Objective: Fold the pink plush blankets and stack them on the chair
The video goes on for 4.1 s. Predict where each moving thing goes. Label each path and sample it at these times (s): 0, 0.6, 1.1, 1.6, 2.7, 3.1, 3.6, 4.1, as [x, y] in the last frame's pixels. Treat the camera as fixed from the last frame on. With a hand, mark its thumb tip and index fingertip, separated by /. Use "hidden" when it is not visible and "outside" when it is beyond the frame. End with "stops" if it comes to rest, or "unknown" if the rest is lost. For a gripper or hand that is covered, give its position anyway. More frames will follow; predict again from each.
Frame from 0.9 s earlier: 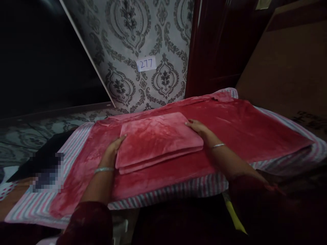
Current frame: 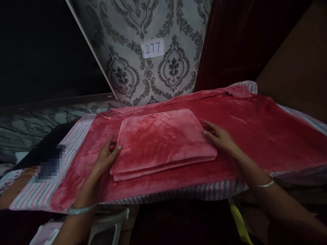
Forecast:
left hand: [125, 144]/[120, 136] [174, 134]/[180, 125] [171, 117]/[174, 113] [165, 114]/[170, 112] [148, 116]/[150, 114] [141, 133]/[148, 126] [139, 125]/[142, 120] [144, 117]/[146, 110]
right hand: [199, 133]/[196, 124] [155, 163]/[144, 154] unknown

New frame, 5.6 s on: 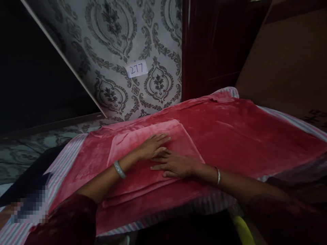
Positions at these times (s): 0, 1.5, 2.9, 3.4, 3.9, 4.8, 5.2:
folded pink plush blanket: [151, 157] [152, 155] [163, 165] [156, 150] [148, 132] [155, 157] [151, 158]
left hand: [166, 148]/[170, 139] [111, 196]/[117, 178] [122, 143]/[123, 145] unknown
right hand: [161, 179]/[150, 170] [200, 163]/[189, 151] [182, 127]/[182, 129] unknown

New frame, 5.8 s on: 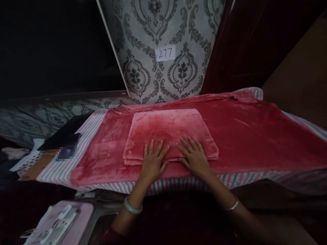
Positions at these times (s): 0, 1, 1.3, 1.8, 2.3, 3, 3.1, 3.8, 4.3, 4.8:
left hand: [166, 160]/[169, 146] [186, 170]/[184, 153] [185, 170]/[184, 152] [190, 161]/[192, 147] [208, 167]/[207, 150] [184, 161]/[185, 148] [177, 161]/[176, 147] [177, 164]/[175, 150] [159, 161]/[156, 148] [160, 165]/[156, 151]
right hand: [179, 156]/[175, 144] [173, 140]/[164, 130] [174, 133]/[166, 124] [180, 122]/[175, 116] [180, 120]/[176, 114] [173, 126]/[167, 119] [164, 137]/[155, 131] [164, 119]/[162, 115] [145, 139]/[137, 134] [145, 122]/[143, 118]

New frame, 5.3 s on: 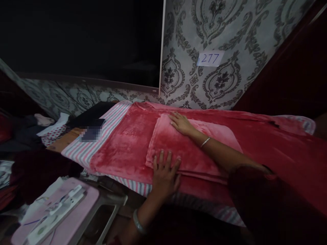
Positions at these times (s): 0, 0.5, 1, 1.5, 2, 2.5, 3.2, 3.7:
left hand: [179, 174]/[180, 159] [173, 172]/[171, 158] [172, 172]/[171, 156] [166, 168]/[170, 156] [201, 148]/[209, 142] [199, 123]/[199, 120] [223, 145]/[229, 142] [227, 131]/[227, 128]
right hand: [169, 123]/[168, 116] [158, 141]/[152, 133] [160, 118]/[158, 115] [178, 158]/[169, 147] [183, 164]/[174, 153] [184, 163]/[174, 152] [208, 165]/[198, 152] [208, 167]/[199, 153]

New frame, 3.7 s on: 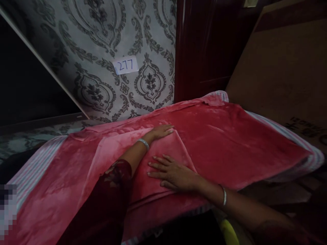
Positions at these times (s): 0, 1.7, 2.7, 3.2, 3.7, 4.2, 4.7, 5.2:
left hand: [172, 132]/[173, 127] [123, 184]/[120, 165] [84, 203]/[89, 197] unknown
right hand: [159, 187]/[147, 175] [178, 178]/[170, 163] [203, 168]/[195, 170] [200, 174]/[199, 171] [197, 176]/[190, 164] [191, 172]/[186, 158] [188, 168]/[186, 164] [189, 164]/[187, 164]

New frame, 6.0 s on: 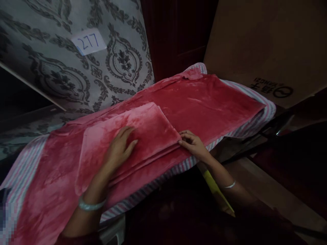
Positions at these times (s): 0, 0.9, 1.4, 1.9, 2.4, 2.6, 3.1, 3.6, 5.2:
folded pink plush blanket: [127, 142] [124, 145] [124, 145] [124, 145] [124, 145] [124, 145] [125, 146] [107, 129] [138, 147]
left hand: [136, 140]/[137, 130] [105, 166]/[100, 154] [107, 171]/[102, 159] [126, 172]/[120, 156] [141, 173]/[138, 157] [133, 175]/[133, 159] [94, 194]/[97, 175] [20, 167]/[17, 158] [109, 125]/[108, 124]
right hand: [177, 141]/[176, 139] [161, 145]/[155, 133] [162, 152]/[157, 139] [153, 158]/[144, 146] [152, 163]/[142, 155] [157, 160]/[145, 152] [176, 146]/[165, 136] [169, 103]/[167, 94] [134, 113]/[135, 109]

